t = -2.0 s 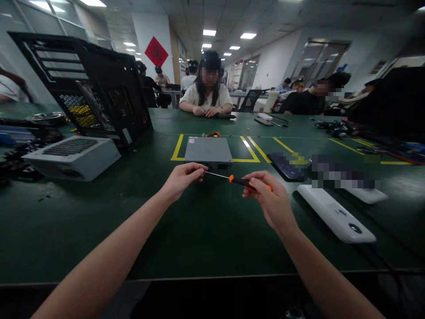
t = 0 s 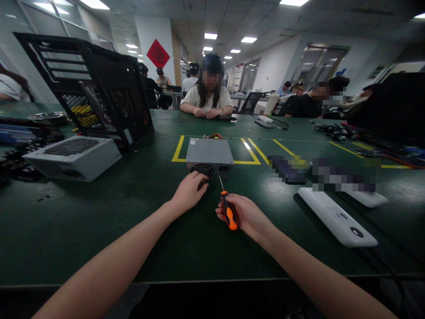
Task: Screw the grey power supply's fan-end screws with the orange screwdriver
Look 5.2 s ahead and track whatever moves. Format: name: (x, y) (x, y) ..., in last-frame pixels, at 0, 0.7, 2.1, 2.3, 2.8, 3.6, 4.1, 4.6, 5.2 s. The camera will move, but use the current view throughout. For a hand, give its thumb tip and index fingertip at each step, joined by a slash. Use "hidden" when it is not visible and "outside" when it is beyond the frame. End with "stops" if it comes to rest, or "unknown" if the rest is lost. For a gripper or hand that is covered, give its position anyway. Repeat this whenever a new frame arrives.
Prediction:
orange and black screwdriver: (225, 198) (225, 197) (233, 175) (233, 176) (229, 180) (232, 181) (231, 182) (233, 181) (228, 182)
left hand: (206, 184)/(209, 181) (206, 178)/(211, 174) (204, 180)/(210, 175) (204, 180)/(210, 176) (203, 188)/(206, 184) (203, 184)/(207, 181) (204, 180)/(209, 175) (204, 178)/(209, 172) (202, 176)/(208, 171)
right hand: (225, 197)/(223, 197) (226, 195)/(225, 197) (239, 187)/(238, 178) (237, 182)/(238, 174) (235, 194)/(235, 186) (235, 191)/(236, 183) (234, 194)/(233, 186) (238, 192)/(240, 182) (233, 197)/(228, 189)

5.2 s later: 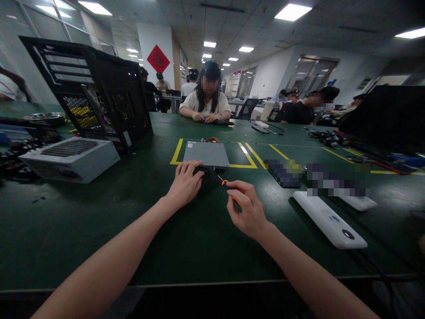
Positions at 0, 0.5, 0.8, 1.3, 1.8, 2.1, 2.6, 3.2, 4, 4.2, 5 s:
left hand: (200, 179)/(206, 174) (202, 180)/(208, 176) (201, 183)/(205, 178) (203, 190)/(204, 189) (207, 188)/(209, 189) (208, 198)/(210, 196) (208, 198)/(210, 197) (211, 197)/(213, 193) (209, 194)/(213, 194) stops
right hand: (231, 199)/(226, 191) (230, 195)/(230, 187) (229, 199)/(225, 191) (229, 197)/(229, 187) (231, 197)/(230, 188) (231, 199)/(228, 190) (226, 205)/(221, 200) (232, 197)/(230, 191) (230, 199)/(226, 192) (230, 199)/(226, 192) (232, 197)/(229, 188)

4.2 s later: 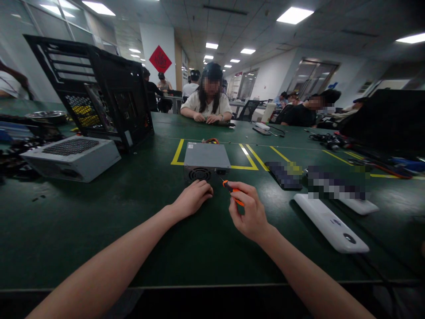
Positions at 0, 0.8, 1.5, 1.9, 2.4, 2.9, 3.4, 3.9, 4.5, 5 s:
orange and black screwdriver: (227, 185) (229, 184) (228, 186) (233, 190) (237, 194) (239, 195) (239, 194) (235, 193) (248, 184) (242, 186)
left hand: (210, 195)/(212, 196) (210, 195)/(213, 193) (206, 189)/(214, 174) (206, 190)/(212, 179) (210, 192)/(217, 179) (209, 192)/(218, 179) (209, 192)/(219, 180) (208, 192)/(219, 180) (208, 191)/(213, 184) (209, 192)/(214, 187)
right hand: (232, 201)/(228, 194) (234, 198)/(231, 190) (232, 199)/(230, 190) (238, 200)/(242, 191) (245, 196)/(252, 187) (246, 196)/(254, 188) (247, 196)/(256, 188) (238, 194)/(248, 184) (247, 193)/(258, 185) (242, 195)/(246, 192)

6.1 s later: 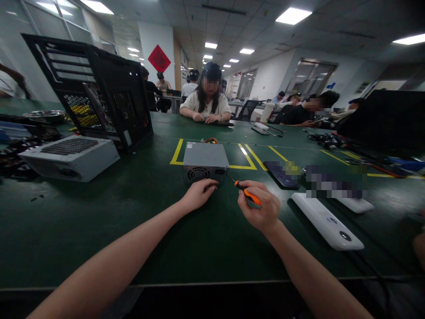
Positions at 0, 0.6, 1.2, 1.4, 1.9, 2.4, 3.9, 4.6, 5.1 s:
left hand: (214, 188)/(220, 184) (222, 184)/(227, 174) (221, 184)/(227, 174) (222, 184)/(228, 174) (220, 185)/(225, 178) (200, 172)/(206, 165) stops
right hand: (239, 194)/(243, 191) (240, 194)/(244, 191) (240, 194)/(244, 191) (240, 194)/(243, 191) (239, 195)/(240, 190) (241, 197)/(244, 190) (240, 194)/(241, 188) (244, 192)/(248, 183) (247, 188)/(254, 178)

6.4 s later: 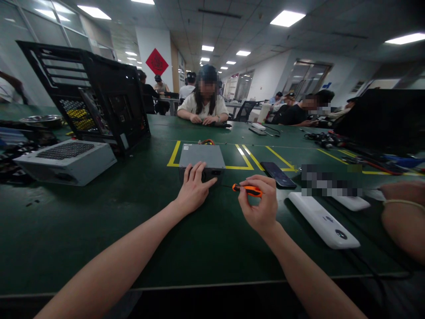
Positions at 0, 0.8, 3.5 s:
orange and black screwdriver: (238, 188) (247, 199) hidden
left hand: (205, 186)/(218, 179) (201, 177)/(205, 163) unknown
right hand: (243, 189)/(247, 181) (245, 176)/(248, 169) unknown

